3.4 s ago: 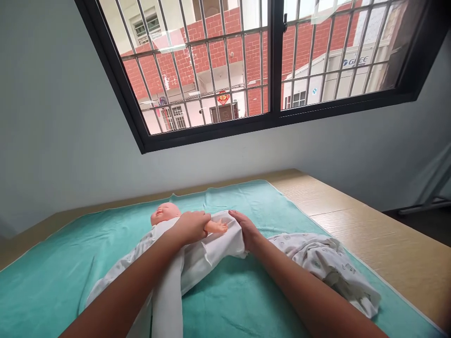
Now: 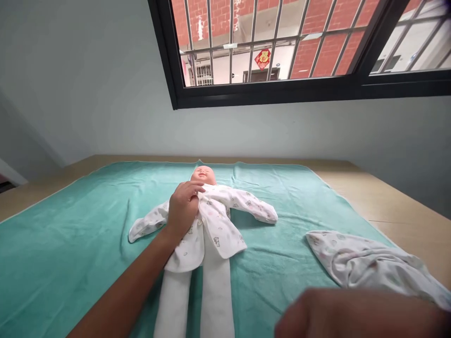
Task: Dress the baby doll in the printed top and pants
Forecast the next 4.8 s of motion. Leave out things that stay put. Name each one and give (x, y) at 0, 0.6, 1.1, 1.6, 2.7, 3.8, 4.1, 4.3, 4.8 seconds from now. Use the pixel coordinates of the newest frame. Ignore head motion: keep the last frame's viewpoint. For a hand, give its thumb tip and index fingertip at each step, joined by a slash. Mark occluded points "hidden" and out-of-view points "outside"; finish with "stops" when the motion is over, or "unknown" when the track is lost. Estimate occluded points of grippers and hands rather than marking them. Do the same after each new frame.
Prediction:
baby doll: (202, 235) (195, 240) stops
printed baby top: (206, 223) (197, 222) (195, 224) (198, 245) stops
printed baby pants: (373, 268) (373, 268) (373, 268) (379, 277) (208, 225) (204, 198) (202, 197) (198, 197) (208, 198)
left hand: (196, 196)/(208, 194) (190, 218)/(198, 214) (193, 230)/(203, 227) (191, 230)/(201, 228) (159, 192)/(166, 203) (181, 203)/(185, 199) (186, 188)/(189, 189) (194, 186)/(200, 185) (199, 188)/(201, 195)

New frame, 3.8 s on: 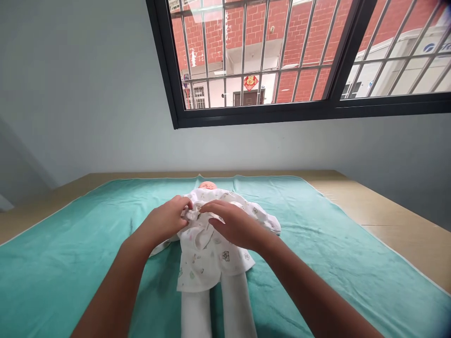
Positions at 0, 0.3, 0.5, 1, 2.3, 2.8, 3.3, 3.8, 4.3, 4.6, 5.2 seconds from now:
printed baby pants: (208, 212) (206, 211) (203, 212) (215, 213) hidden (230, 245) (227, 234) (220, 249) (219, 256) (229, 253) (228, 248)
left hand: (190, 219)/(192, 215) (194, 204)/(195, 204) (206, 202)/(209, 200) (214, 204)/(214, 210) unknown
right hand: (213, 219)/(198, 213) (217, 214)/(205, 207) (211, 212)/(203, 187) (229, 195)/(231, 200) unknown

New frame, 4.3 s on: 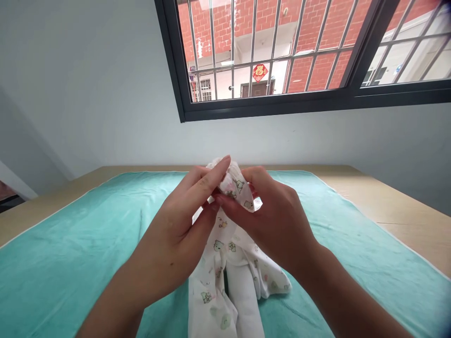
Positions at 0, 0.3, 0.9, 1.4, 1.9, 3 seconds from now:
printed baby pants: (229, 242) (237, 241) (234, 236) (213, 234) (230, 257) hidden
left hand: (217, 204)/(239, 162) (230, 209)/(250, 169) (218, 178)/(221, 168) (191, 166)/(188, 166) (236, 188)/(235, 178) unknown
right hand: (222, 195)/(233, 189) (234, 186)/(243, 198) (257, 164)/(248, 178) (236, 181)/(218, 172) (222, 200)/(238, 201) unknown

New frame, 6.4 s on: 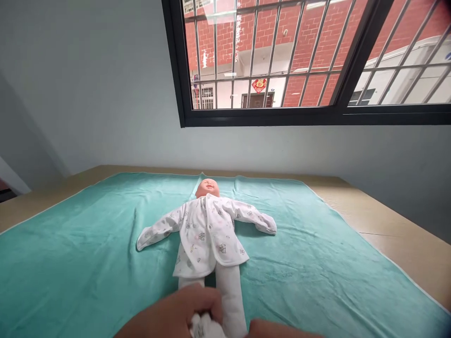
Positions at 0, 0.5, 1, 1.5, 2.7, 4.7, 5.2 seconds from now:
baby doll: (209, 239) (209, 239) (214, 236) (225, 217) (221, 217) stops
printed baby top: (209, 233) (209, 233) (214, 228) (226, 210) (222, 211) stops
printed baby pants: (206, 328) (217, 309) (225, 294) (230, 284) (242, 291) (239, 283) (241, 290)
left hand: outside/(210, 323) (183, 252)/(180, 237) (202, 215)/(200, 217) (214, 203)/(208, 196) (243, 333)/(241, 269) (234, 295)/(246, 284) (244, 319)/(240, 287)

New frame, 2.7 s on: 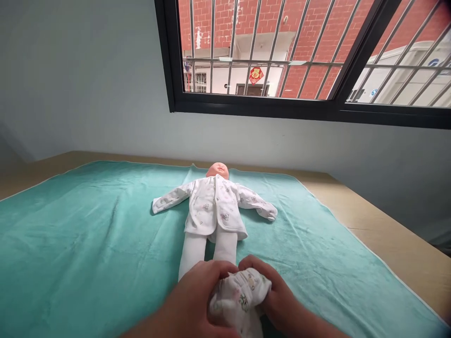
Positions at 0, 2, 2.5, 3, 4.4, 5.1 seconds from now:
printed baby pants: (238, 299) (236, 292) (236, 298) (233, 290) hidden (218, 321)
left hand: outside/(237, 272) (231, 310)/(242, 290) (240, 332)/(235, 292) (236, 305)/(232, 287) unknown
right hand: (242, 290)/(243, 286) (258, 326)/(231, 308) (232, 316)/(219, 295) (240, 335)/(219, 284) (255, 278)/(232, 299) (222, 323)/(214, 306)

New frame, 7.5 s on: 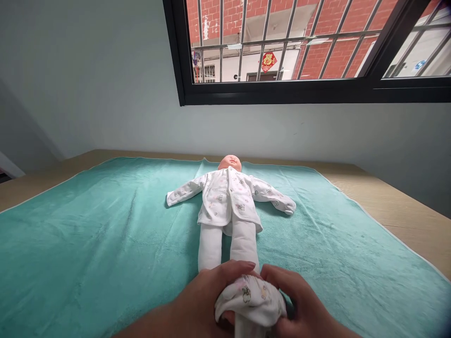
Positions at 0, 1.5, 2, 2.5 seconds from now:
printed baby pants: (250, 303) (224, 286) (228, 283) (219, 283)
left hand: outside/(258, 275) (227, 268)/(232, 240) (216, 315)/(221, 277) (220, 250)/(214, 248)
right hand: (262, 317)/(262, 306) (233, 277)/(240, 266) (249, 260)/(254, 255) (229, 275)/(235, 264)

